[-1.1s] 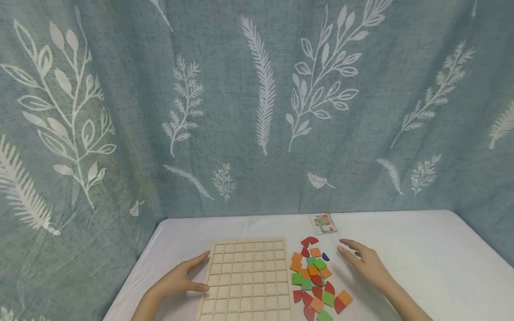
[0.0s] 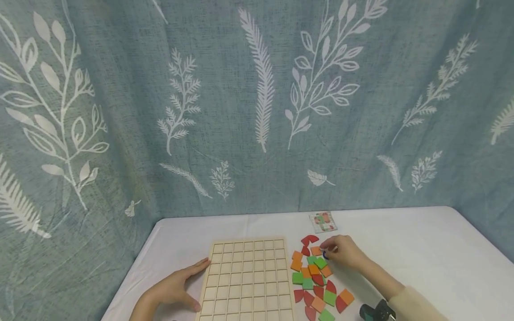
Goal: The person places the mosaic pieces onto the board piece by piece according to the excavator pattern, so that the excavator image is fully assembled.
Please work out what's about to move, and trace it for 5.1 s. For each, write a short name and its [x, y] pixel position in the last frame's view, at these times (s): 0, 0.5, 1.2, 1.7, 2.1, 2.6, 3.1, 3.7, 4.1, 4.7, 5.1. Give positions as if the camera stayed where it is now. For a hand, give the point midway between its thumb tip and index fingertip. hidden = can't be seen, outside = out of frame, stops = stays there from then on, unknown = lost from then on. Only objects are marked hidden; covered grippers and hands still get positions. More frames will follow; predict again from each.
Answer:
blue semicircle tile: [324, 255] [327, 256] [330, 256] [327, 252] [295, 244] [244, 245] [235, 244] stops
right hand: [311, 248] [314, 252] [318, 253] [315, 248] [284, 242] [236, 243] [227, 243] [230, 243] [230, 241] [278, 229] [300, 232]

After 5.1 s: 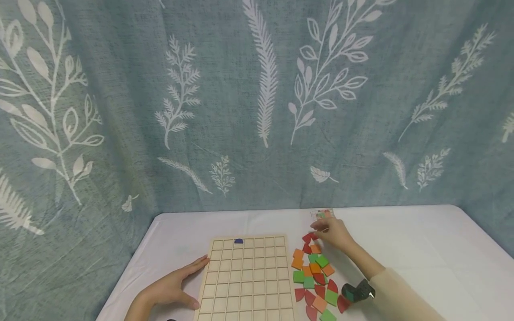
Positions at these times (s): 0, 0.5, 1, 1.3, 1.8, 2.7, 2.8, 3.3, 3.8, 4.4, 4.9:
red quarter-circle tile: [307, 249] [306, 248] [307, 247] [306, 246] [305, 242] [269, 241] stops
right hand: [301, 229] [292, 246] [290, 246] [291, 246] [289, 241] [256, 241] [256, 240] [255, 240] [259, 238] [294, 233] [299, 234]

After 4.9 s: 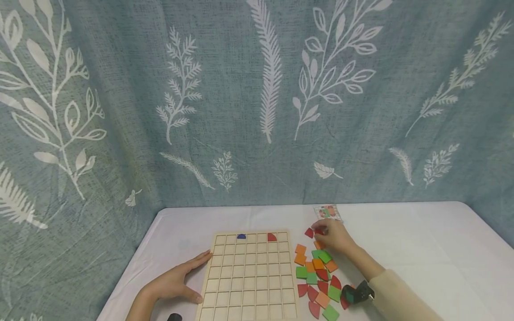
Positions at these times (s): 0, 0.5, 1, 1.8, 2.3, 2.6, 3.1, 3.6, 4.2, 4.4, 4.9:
red quarter-circle tile: [309, 233] [308, 232] [308, 232] [307, 232] [308, 233] [310, 233] [309, 234] [307, 234] [272, 233] [263, 238] [261, 238]
right hand: [302, 230] [298, 228] [291, 230] [292, 231] [295, 231] [294, 231] [297, 232] [294, 231] [262, 233] [253, 236] [252, 237]

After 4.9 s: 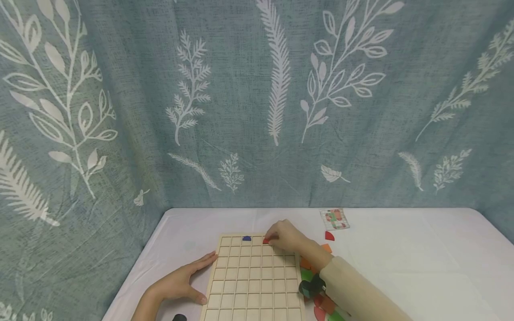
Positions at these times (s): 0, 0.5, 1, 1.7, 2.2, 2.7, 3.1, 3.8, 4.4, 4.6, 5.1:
orange square tile: [326, 248] [326, 248] [326, 248] [325, 249] [326, 249] [326, 248] [318, 245] [271, 241] [257, 241] stops
right hand: [257, 239] [256, 242] [276, 235] [311, 244] [313, 246] [312, 245] [305, 241] [259, 239] [245, 241] [244, 241] [246, 237]

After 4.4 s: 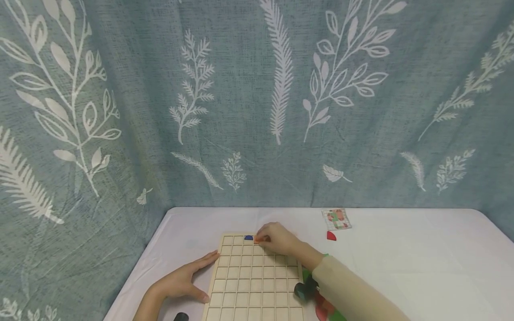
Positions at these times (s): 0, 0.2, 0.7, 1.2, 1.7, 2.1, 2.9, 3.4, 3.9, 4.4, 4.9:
orange square tile: [339, 271] [339, 271] [339, 271] [339, 271] [339, 271] [339, 271] [338, 271] [338, 270] [335, 263] [293, 252] [279, 249]
right hand: [247, 240] [246, 240] [248, 236] [273, 234] [300, 243] [318, 263] [324, 268] [323, 268] [318, 259] [281, 248] [267, 246]

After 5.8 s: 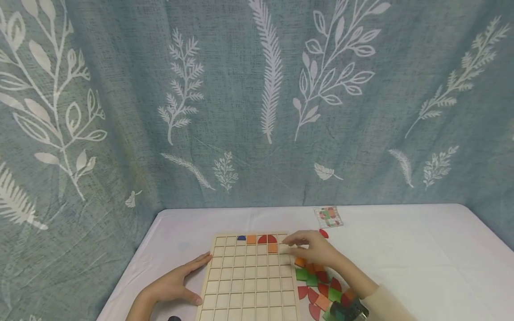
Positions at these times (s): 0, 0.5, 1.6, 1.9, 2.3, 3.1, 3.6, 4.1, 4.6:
orange square tile: [323, 302] [323, 302] [322, 304] [323, 304] [323, 302] [321, 295] [288, 269] [273, 261] [272, 261]
right hand: [274, 244] [304, 265] [306, 303] [305, 304] [306, 306] [302, 293] [274, 269] [261, 260] [259, 261]

